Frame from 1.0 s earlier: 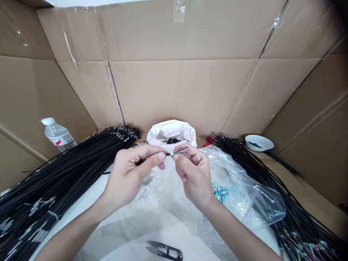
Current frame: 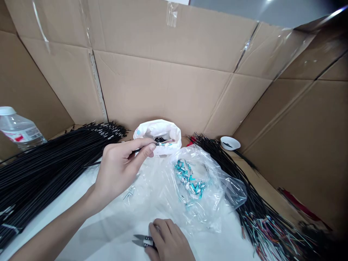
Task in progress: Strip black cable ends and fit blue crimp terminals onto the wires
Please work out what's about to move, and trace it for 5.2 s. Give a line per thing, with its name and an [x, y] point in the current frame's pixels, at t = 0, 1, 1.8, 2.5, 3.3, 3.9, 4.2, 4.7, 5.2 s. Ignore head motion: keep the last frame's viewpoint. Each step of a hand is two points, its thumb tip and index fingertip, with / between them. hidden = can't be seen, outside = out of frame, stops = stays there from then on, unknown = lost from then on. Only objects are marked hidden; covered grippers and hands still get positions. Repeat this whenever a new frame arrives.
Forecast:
black thread snips: [149, 242] [215, 186] [208, 179] [205, 179] [189, 209] [157, 233] stops
black cable with stripped ends: [136, 151] [140, 177] [145, 178] [144, 178] [138, 177] [130, 180] [130, 179] [139, 168] [136, 159]
left hand: [152, 147]/[156, 147] [190, 160]/[186, 172] [192, 164]/[189, 175] [190, 165]/[189, 174] [185, 158]/[181, 161] [184, 166]/[180, 171] [184, 167]/[181, 174] [186, 166]/[179, 179] [177, 165]/[171, 177]
right hand: [145, 240]/[148, 229] [213, 176]/[200, 185] [207, 178]/[201, 191] [206, 177]/[202, 191] [186, 212]/[185, 217] [187, 199]/[187, 193] [196, 168]/[194, 169] [200, 167]/[201, 171] [209, 170]/[206, 172]

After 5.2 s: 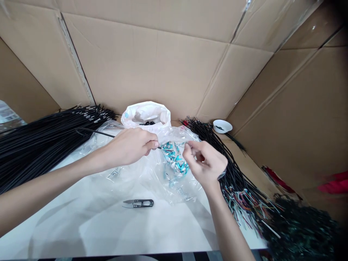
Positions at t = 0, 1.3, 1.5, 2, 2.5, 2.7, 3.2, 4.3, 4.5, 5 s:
black cable with stripped ends: [109, 135] hidden hidden outside [20, 140] [29, 149] [35, 151] [44, 156] [46, 154] [49, 157]
right hand: [186, 146]/[183, 148] [119, 129]/[129, 109] [61, 133]/[92, 101] [54, 85]/[80, 109] [61, 150]/[100, 151] [65, 158]/[100, 157] [31, 177]/[65, 182] [90, 201]/[105, 199] [96, 200]/[110, 201] [97, 202]/[109, 199]

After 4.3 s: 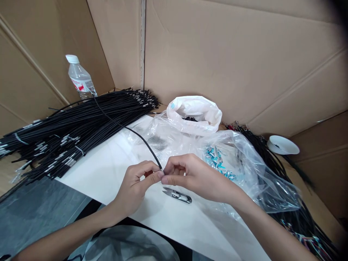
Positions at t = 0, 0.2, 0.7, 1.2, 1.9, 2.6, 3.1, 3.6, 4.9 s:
black cable with stripped ends: [125, 127] [126, 125] [129, 129] [125, 129] [124, 129] [122, 130] [121, 131] stops
left hand: [164, 171]/[158, 184] [163, 174]/[158, 186] [166, 182]/[162, 189] [163, 173]/[161, 181] [152, 171]/[153, 177] [154, 169]/[151, 176] [144, 171]/[144, 174] [149, 167]/[150, 170] [153, 164]/[153, 172]
right hand: [158, 180]/[167, 183] [161, 180]/[171, 186] [165, 183]/[177, 185] [165, 175]/[169, 174] [161, 172]/[168, 171] [156, 166]/[161, 170] [152, 163]/[157, 162] [149, 166]/[156, 153] [151, 162]/[155, 163]

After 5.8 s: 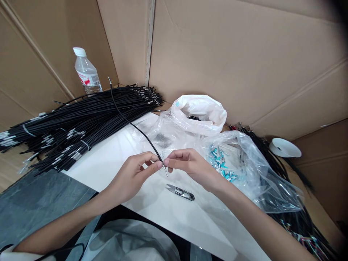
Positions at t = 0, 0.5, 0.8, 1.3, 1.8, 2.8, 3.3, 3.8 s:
left hand: [164, 162]/[162, 171] [161, 163]/[156, 171] [160, 162]/[159, 168] [155, 164]/[153, 169] [160, 165]/[156, 172] [161, 170]/[155, 177] [159, 167]/[158, 175] [156, 166]/[152, 176]
right hand: [160, 163]/[166, 170] [164, 157]/[167, 166] [157, 167]/[162, 172] [155, 170]/[167, 176] [154, 173]/[164, 178] [160, 168]/[167, 173] [159, 169]/[168, 175] [161, 159]/[178, 168]

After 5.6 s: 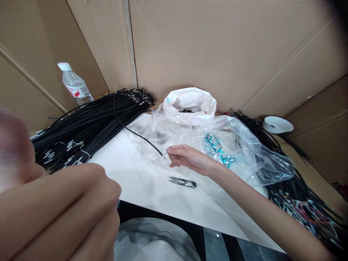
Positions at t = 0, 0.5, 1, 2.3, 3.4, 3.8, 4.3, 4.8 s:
black thread snips: [183, 182] [183, 182] [183, 182] [179, 177] [172, 141] [170, 142] [171, 139] [170, 136]
black cable with stripped ends: [129, 130] [129, 130] [129, 127] [124, 63] [146, 45] [151, 36] [156, 36] [152, 37]
right hand: [165, 151]/[175, 158] [165, 152]/[176, 160] [164, 144]/[175, 155] [187, 180]/[185, 183] [171, 132]/[164, 137] [168, 134]/[163, 139] [170, 132]/[163, 135] [169, 130]/[164, 137]

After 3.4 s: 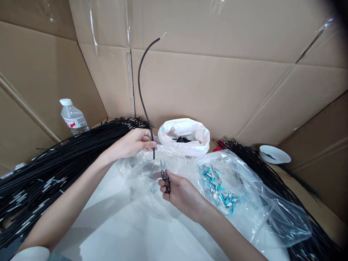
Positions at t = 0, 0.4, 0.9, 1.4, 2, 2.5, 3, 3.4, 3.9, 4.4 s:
black thread snips: [166, 179] [164, 180] [165, 176] [164, 172] [165, 173] [163, 172] [162, 172] [162, 174] [162, 174] [165, 174]
black cable with stripped ends: [140, 93] [145, 88] [149, 88] [146, 88] [152, 91] [152, 93] [156, 96] [156, 99] [157, 98] [152, 96]
left hand: [161, 145]/[152, 146] [166, 149]/[156, 148] [169, 150]/[163, 149] [168, 149]/[161, 150] [166, 152]/[161, 152] [162, 151]/[160, 152] [162, 153]/[159, 154] [163, 154]/[160, 155] [161, 152]/[159, 154] [160, 150]/[157, 151]
right hand: [164, 169]/[156, 175] [161, 171]/[155, 178] [164, 168]/[155, 173] [163, 166]/[156, 176] [164, 169]/[165, 179] [163, 167]/[163, 175] [162, 168]/[163, 175] [161, 168]/[163, 177] [161, 170]/[164, 180] [164, 169]/[165, 181]

